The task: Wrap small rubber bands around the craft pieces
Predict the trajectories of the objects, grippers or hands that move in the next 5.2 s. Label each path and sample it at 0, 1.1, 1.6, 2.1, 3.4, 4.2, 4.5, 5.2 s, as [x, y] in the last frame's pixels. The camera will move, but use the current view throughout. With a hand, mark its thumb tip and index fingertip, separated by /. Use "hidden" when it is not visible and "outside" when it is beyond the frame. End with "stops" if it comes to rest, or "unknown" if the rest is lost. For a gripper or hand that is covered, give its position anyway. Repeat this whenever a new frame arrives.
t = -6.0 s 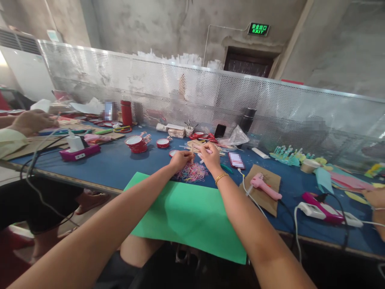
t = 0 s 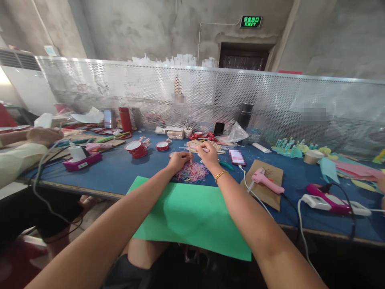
wooden craft stick: [191, 158] [191, 159] [191, 158] [191, 159] [189, 157] [176, 143] [178, 145] [172, 146]
left hand: [194, 156]/[193, 157] [194, 157]/[193, 157] [194, 157]/[193, 157] [194, 157]/[193, 157] [191, 152]/[190, 156] [186, 146]/[183, 148] [188, 145]/[189, 150] [187, 147]/[184, 147]
right hand: [198, 146]/[199, 149] [199, 145]/[200, 149] [198, 146]/[199, 150] [199, 145]/[200, 149] [207, 141]/[205, 144] [200, 155]/[197, 150] [192, 151]/[198, 146] [189, 147]/[193, 143]

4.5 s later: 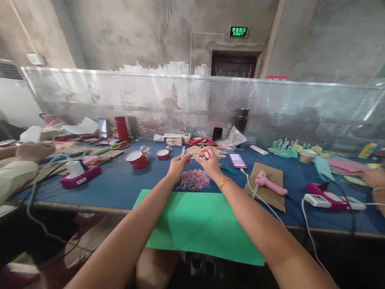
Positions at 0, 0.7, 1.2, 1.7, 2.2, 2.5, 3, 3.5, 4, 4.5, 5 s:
pink craft stick: [206, 155] [204, 156] [213, 155] [212, 155] [211, 155] [210, 155] [209, 157] [210, 155] [201, 159] [200, 164] [200, 167]
left hand: [193, 153]/[193, 158] [191, 155]/[188, 155] [188, 154]/[185, 156] [190, 155]/[187, 157] [191, 156]/[188, 158] [190, 154]/[188, 161] [191, 153]/[185, 159] [191, 153]/[186, 159] [187, 152]/[186, 156] stops
right hand: [197, 158]/[202, 153] [195, 155]/[198, 151] [205, 150]/[205, 152] [204, 151]/[204, 154] [203, 151]/[204, 154] [202, 152]/[203, 155] [201, 152]/[203, 154] [202, 152]/[202, 154] [202, 160]/[203, 155] [207, 163]/[210, 166] [204, 158]/[208, 162]

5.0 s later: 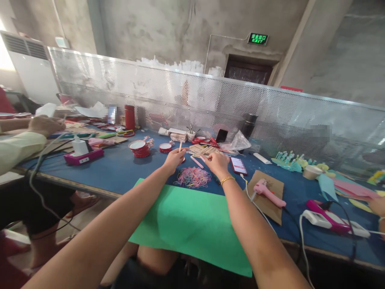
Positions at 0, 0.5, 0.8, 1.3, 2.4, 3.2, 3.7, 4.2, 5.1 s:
wooden craft stick: [180, 148] [185, 149] [191, 157] [189, 150] [190, 160] [195, 161] [199, 161] [196, 160] [195, 163]
left hand: [189, 149]/[188, 150] [196, 154]/[192, 159] [201, 160]/[197, 163] [198, 151]/[195, 154] [195, 155]/[195, 155] [199, 163]/[200, 165] [201, 157]/[202, 166] [197, 162]/[197, 162] [197, 161]/[194, 167]
right hand: [204, 157]/[208, 161] [205, 149]/[207, 152] [201, 148]/[198, 155] [213, 143]/[211, 142] [202, 155]/[202, 152] [205, 150]/[208, 148] [209, 148]/[212, 146] [198, 155]/[201, 151] [209, 146]/[202, 149]

